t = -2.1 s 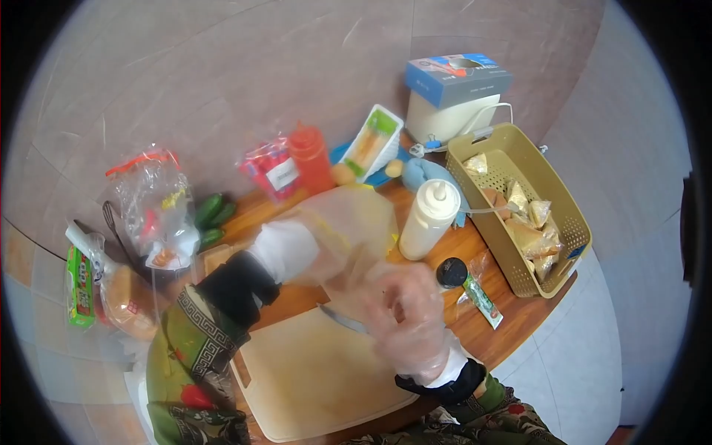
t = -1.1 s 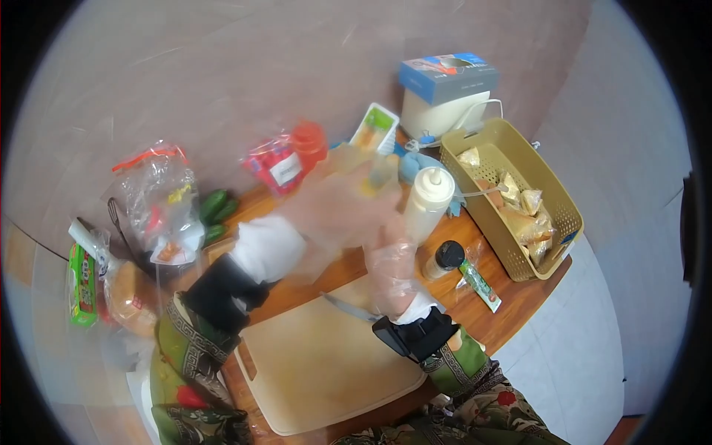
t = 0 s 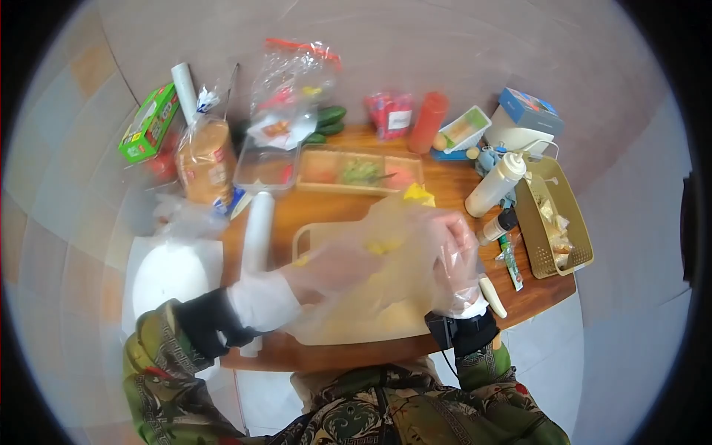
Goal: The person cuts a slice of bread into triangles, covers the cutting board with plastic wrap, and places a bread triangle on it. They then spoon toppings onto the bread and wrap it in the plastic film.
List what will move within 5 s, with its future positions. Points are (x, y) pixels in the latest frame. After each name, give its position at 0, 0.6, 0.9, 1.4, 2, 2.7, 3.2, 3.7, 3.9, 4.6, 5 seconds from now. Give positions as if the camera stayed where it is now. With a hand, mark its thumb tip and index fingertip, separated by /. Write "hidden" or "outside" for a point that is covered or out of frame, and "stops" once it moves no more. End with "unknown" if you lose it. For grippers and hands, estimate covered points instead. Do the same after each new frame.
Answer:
frosted bread bag with yellow base: (373, 256) (342, 269) (338, 269) (334, 269) (334, 264) (318, 252) (364, 229) (413, 191) (426, 193) (428, 211) (408, 253)
slice of bread: hidden hidden hidden hidden hidden (298, 254) (281, 242) (267, 257) (279, 264) (357, 291) (350, 294)
left hand: (381, 267)/(385, 238) (367, 282)/(376, 260) (360, 288)/(357, 258) (327, 293)/(336, 265) (330, 291)/(339, 266) (299, 246)/(315, 211) (244, 275)/(263, 245) (247, 260)/(270, 246) (268, 271)/(283, 252) (343, 307)/(353, 296) (336, 274)/(337, 214)
right hand: (433, 230)/(426, 222) (375, 281)/(367, 266) (380, 243)/(386, 220) (370, 242)/(368, 223) (382, 227)/(378, 203) (372, 234)/(364, 224) (420, 224)/(409, 228) (454, 223)/(442, 218) (455, 224)/(444, 222) (458, 234)/(441, 220) (424, 240)/(419, 221)

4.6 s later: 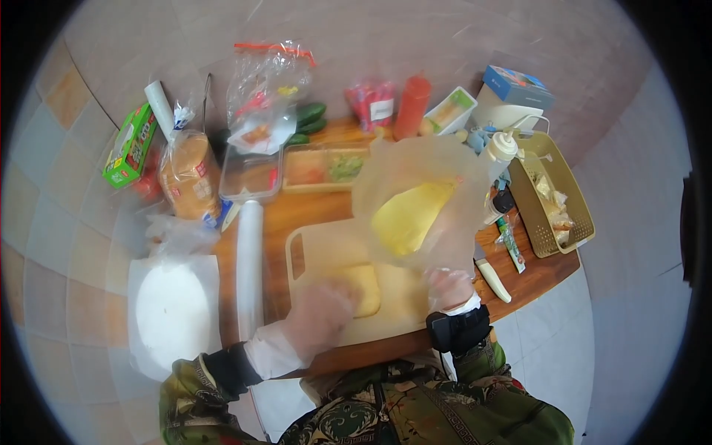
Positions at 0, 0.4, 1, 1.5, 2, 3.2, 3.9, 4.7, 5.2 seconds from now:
frosted bread bag with yellow base: (418, 202) (401, 249) (335, 244) (271, 241) (271, 215) (271, 239) (279, 233) (397, 346) (426, 338)
bunch of clear wrappers with red strip: (268, 98) (268, 98) (268, 98) (268, 98) (268, 98) (267, 95) (303, 65) (399, 233) (459, 230)
left hand: (342, 309)/(351, 298) (328, 280)/(322, 218) (279, 268)/(263, 208) (228, 234)/(235, 224) (198, 211)/(208, 198) (201, 232)/(214, 217) (212, 220)/(220, 186) (405, 265)/(418, 239) (451, 242)/(456, 238)
right hand: (452, 223)/(433, 210) (417, 234)/(410, 214) (382, 226)/(372, 212) (339, 279)/(304, 257) (342, 230)/(335, 173) (279, 87)/(294, 96) (343, 59)/(334, 65) (416, 248)/(388, 209) (463, 285)/(445, 228)

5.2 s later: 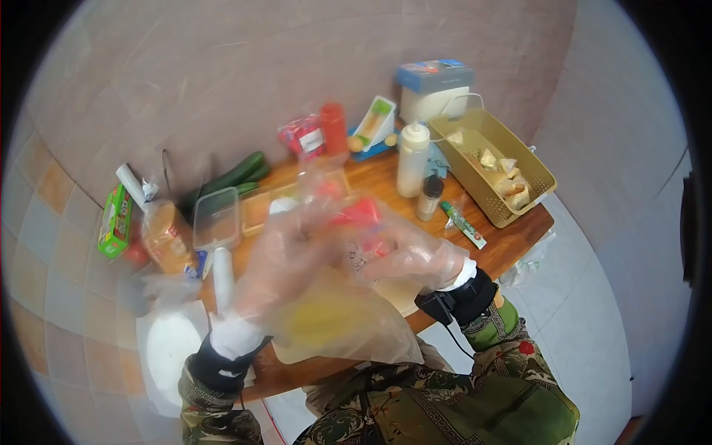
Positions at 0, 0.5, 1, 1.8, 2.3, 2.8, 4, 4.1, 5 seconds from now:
frosted bread bag with yellow base: (339, 323) (368, 270) (352, 257) (323, 194) (360, 218) (383, 221) (397, 228) (394, 225) (379, 216)
bunch of clear wrappers with red strip: (350, 222) (465, 155) (398, 251) (407, 220) (391, 218) hidden hidden hidden hidden
left hand: (334, 234)/(345, 230) (340, 216)/(345, 187) (349, 208)/(358, 195) (397, 233)/(412, 220) (409, 254)/(417, 242) (422, 252)/(429, 249) (357, 181)/(365, 186) (348, 171)/(356, 177) (335, 164)/(338, 167)
right hand: (365, 269)/(345, 225) (474, 209)/(472, 161) (431, 281)/(418, 251) (423, 209)/(405, 200) (389, 256)/(381, 228) (420, 276)/(407, 263) (405, 281)/(398, 261) (407, 274)/(402, 253) (451, 225)/(445, 213)

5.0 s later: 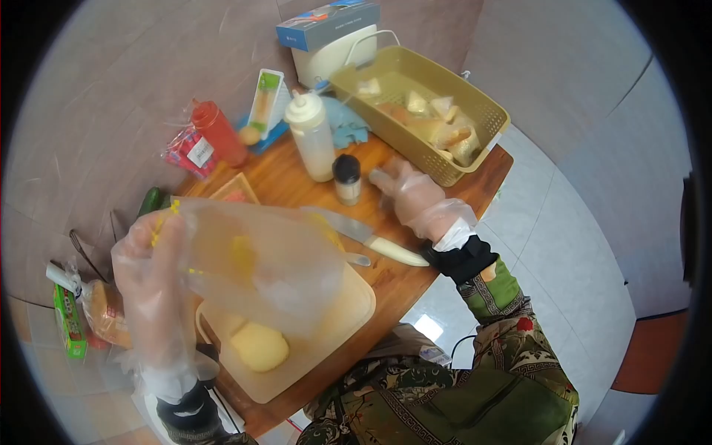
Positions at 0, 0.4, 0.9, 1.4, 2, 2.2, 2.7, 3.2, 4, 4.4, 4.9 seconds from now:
frosted bread bag with yellow base: (265, 261) (243, 261) (291, 262) (282, 283) (252, 263) (254, 258) (284, 282) (282, 325) (102, 254) (126, 253) (123, 259)
small clear plastic wrapper: (387, 195) (394, 186) (348, 273) hidden hidden hidden hidden hidden hidden hidden hidden
left hand: (177, 221)/(188, 216) (179, 222)/(192, 215) (227, 220)/(238, 208) (215, 268)/(229, 255) (144, 260)/(167, 252) (157, 254)/(164, 239) (216, 310)/(209, 256) (225, 335)/(195, 261) (59, 265)/(56, 265) (86, 252)/(76, 244) (83, 263)/(44, 251)
right hand: (389, 196)/(378, 181) (400, 175)/(394, 172) (386, 293)/(358, 268) (306, 338)/(268, 314) (331, 339)/(290, 317) (318, 322)/(293, 317) (288, 295)/(244, 295) (244, 324)/(203, 336) (111, 292)/(102, 232) (122, 274)/(121, 229) (148, 274)/(141, 232)

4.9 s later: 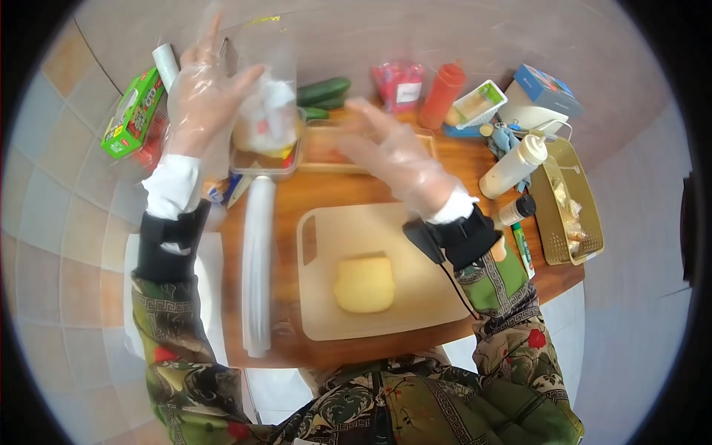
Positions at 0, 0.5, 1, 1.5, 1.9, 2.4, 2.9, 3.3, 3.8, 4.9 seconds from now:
slice of bread: (364, 284) (364, 284) (364, 284) (384, 279) (381, 279) (384, 281) (388, 266) (385, 265) (386, 261) (377, 246)
kitchen knife with cream handle: (522, 262) (522, 262) (522, 262) (522, 262) (482, 232) (487, 247) (463, 265) (427, 279) (413, 279) (417, 260)
left hand: (255, 67)/(219, 10) (300, 173)/(268, 121) (359, 295)/(335, 248) (394, 305)/(391, 248) (379, 312)/(354, 251) (374, 315)/(364, 254) (372, 281)/(357, 240) (360, 267)/(351, 257) (362, 258)/(358, 257) (363, 243)/(360, 243)
right hand: (347, 146)/(353, 106) (467, 233)/(473, 234) (459, 245)/(460, 242) (458, 233)/(461, 230) (488, 249)/(492, 237) (492, 263)/(499, 248) (470, 271)/(460, 264) (438, 293)/(438, 252) (430, 303)/(424, 258) (428, 283)/(424, 239)

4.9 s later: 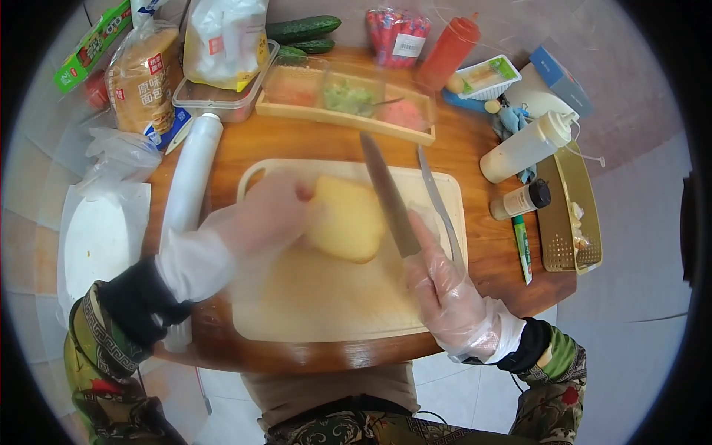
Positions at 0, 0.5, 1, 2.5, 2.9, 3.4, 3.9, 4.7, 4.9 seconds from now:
kitchen knife with cream handle: (407, 240) (373, 242) (372, 246) (345, 211) (365, 239) (365, 241) (357, 231) (404, 257) (413, 256)
left hand: (327, 212)/(322, 213) (319, 208)/(305, 203) (319, 206)/(305, 202) (329, 210)/(314, 204) (326, 207)/(313, 201) (326, 208)/(314, 203) (318, 208)/(309, 203) (340, 243)/(311, 192) (343, 251)/(341, 185)
right hand: (414, 279)/(416, 214) (395, 291)/(384, 223) (386, 291)/(382, 227) (373, 272)/(370, 209) (396, 292)/(385, 229) (401, 309)/(392, 242) (387, 304)/(382, 233) (422, 304)/(427, 244) (432, 307)/(432, 243)

